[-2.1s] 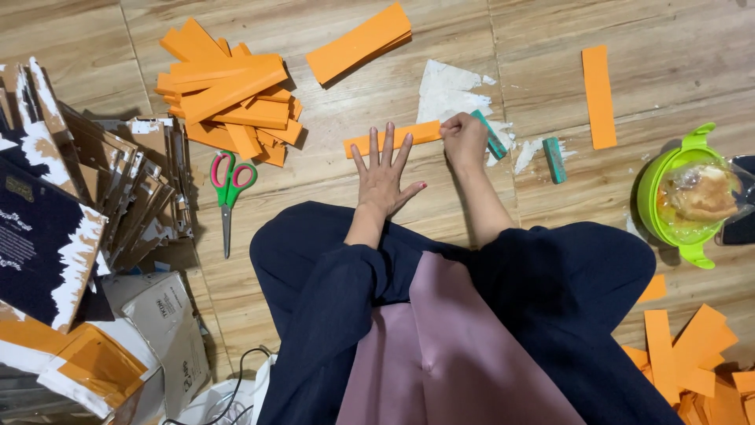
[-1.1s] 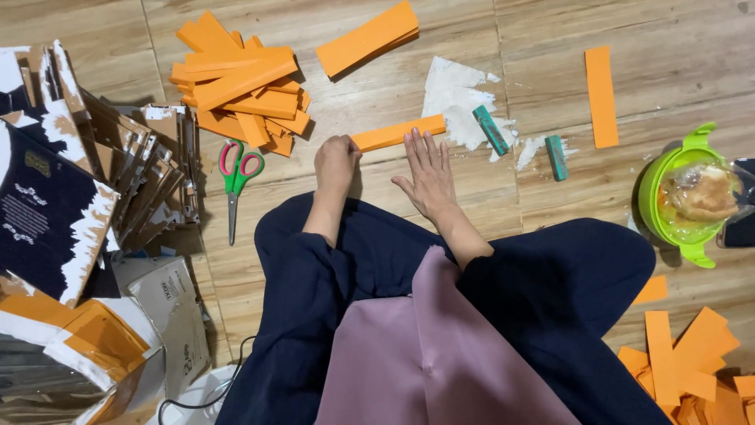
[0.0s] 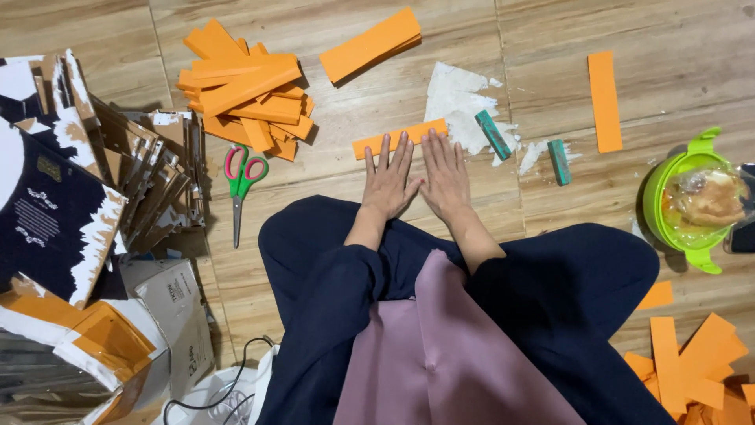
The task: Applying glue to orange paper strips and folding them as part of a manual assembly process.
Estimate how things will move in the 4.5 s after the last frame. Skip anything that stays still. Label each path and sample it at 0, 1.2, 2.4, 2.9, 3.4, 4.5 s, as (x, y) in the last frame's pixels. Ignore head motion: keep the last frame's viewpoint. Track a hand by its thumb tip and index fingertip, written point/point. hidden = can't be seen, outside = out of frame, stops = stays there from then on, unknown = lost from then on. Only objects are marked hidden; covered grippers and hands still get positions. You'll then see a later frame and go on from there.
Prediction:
orange paper strip: (400, 138) (381, 134) (395, 127) stops
teal rectangular block: (493, 135) (493, 135) (449, 139) (417, 100) (416, 100) (412, 64)
left hand: (421, 179)/(411, 144) (397, 125)/(391, 130) (405, 174)/(398, 105) (406, 171)/(390, 101) (405, 172)/(387, 102) (397, 176)/(386, 99)
right hand: (417, 180)/(423, 137) (411, 166)/(412, 167) (436, 145)/(434, 131) (397, 99)/(400, 98) (401, 105)/(399, 96) (402, 67)/(398, 60)

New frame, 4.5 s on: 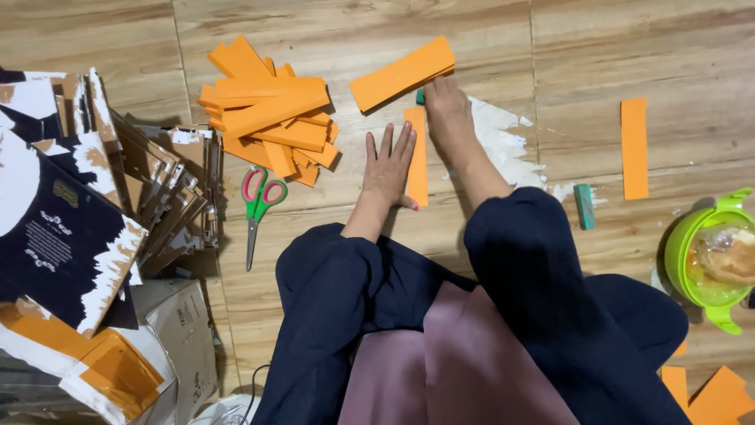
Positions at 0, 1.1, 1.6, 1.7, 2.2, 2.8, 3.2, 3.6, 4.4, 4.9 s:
orange paper strip: (416, 157) (276, 89) (270, 80) stops
orange paper strip: (402, 73) (402, 73) (408, 75) (407, 76) (409, 68) (440, 191) (436, 176) (434, 166) (427, 190) (430, 182)
teal rectangular block: (441, 98) (539, 178) stops
left hand: (415, 209)/(411, 131) (299, 90)/(301, 75) (376, 96)/(381, 96) (383, 101)/(382, 97) (377, 82)/(381, 81) (419, 204)/(395, 152) (399, 184)/(399, 164) (400, 178)/(401, 171) (390, 173)/(397, 175) (406, 185)/(403, 187)
right hand: (432, 102)/(428, 96) (440, 213)/(445, 186) (438, 214)/(442, 187) (438, 213)/(442, 186) (439, 211)/(443, 186) (472, 185)/(474, 173) (468, 180)/(468, 167) (464, 177)/(492, 148) (437, 187)/(438, 181) (440, 183)/(448, 180)

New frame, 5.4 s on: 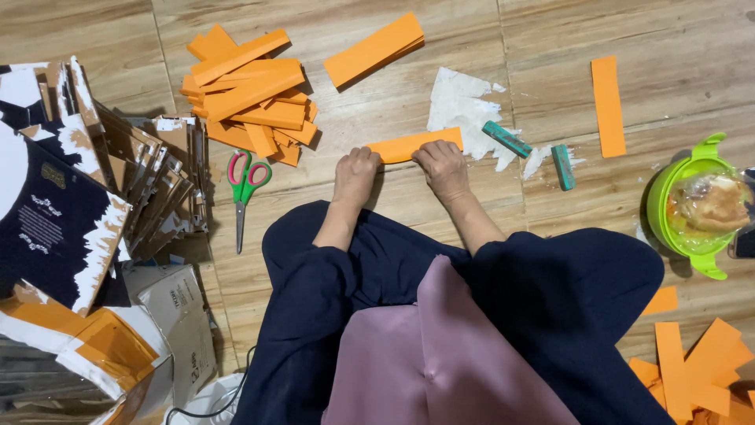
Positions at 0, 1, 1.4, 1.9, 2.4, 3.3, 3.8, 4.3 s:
orange paper strip: (412, 146) (408, 145) (413, 143) (412, 140) (411, 140) (412, 146) (405, 122) (396, 125)
left hand: (378, 161)/(374, 162) (375, 158)/(367, 157) (439, 192)/(425, 146) (437, 188)/(426, 144) (434, 187)/(425, 143) (382, 173)/(375, 154) (376, 118)/(370, 90) (408, 149)/(404, 111)
right hand: (412, 155)/(418, 157) (410, 153)/(414, 149) (425, 147)/(424, 145) (451, 143)/(453, 138) (449, 141)/(454, 138) (428, 176)/(449, 141) (435, 151)/(435, 150) (417, 163)/(423, 157)

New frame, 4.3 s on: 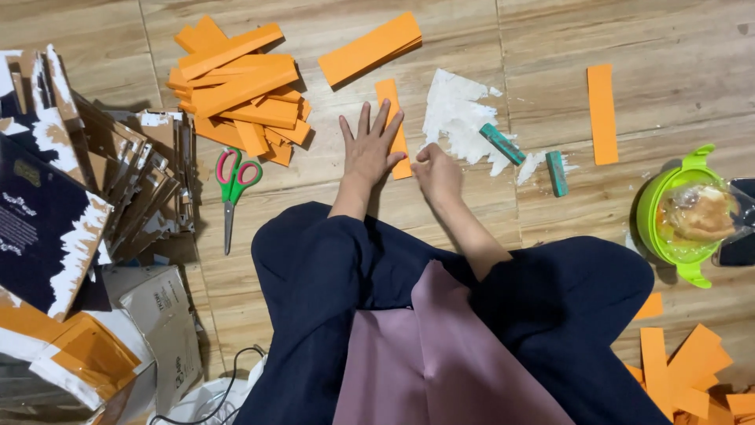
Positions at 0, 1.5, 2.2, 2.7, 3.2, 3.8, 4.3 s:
orange paper strip: (394, 129) (392, 132) (399, 157) (422, 179) (419, 173) (420, 174) (421, 186)
teal rectangular block: (503, 144) (414, 133) (471, 211) stops
left hand: (405, 154)/(402, 114) (402, 176)/(383, 105) (394, 169)/(362, 135) (386, 195)/(381, 184) (377, 191)/(369, 169) (375, 193)/(367, 163) (373, 187)/(376, 183)
right hand: (414, 168)/(420, 162) (406, 138)/(404, 134) (421, 183)/(432, 174) (462, 179)/(463, 156) (475, 176)/(474, 159) (476, 173)/(475, 156) (468, 176)/(465, 165)

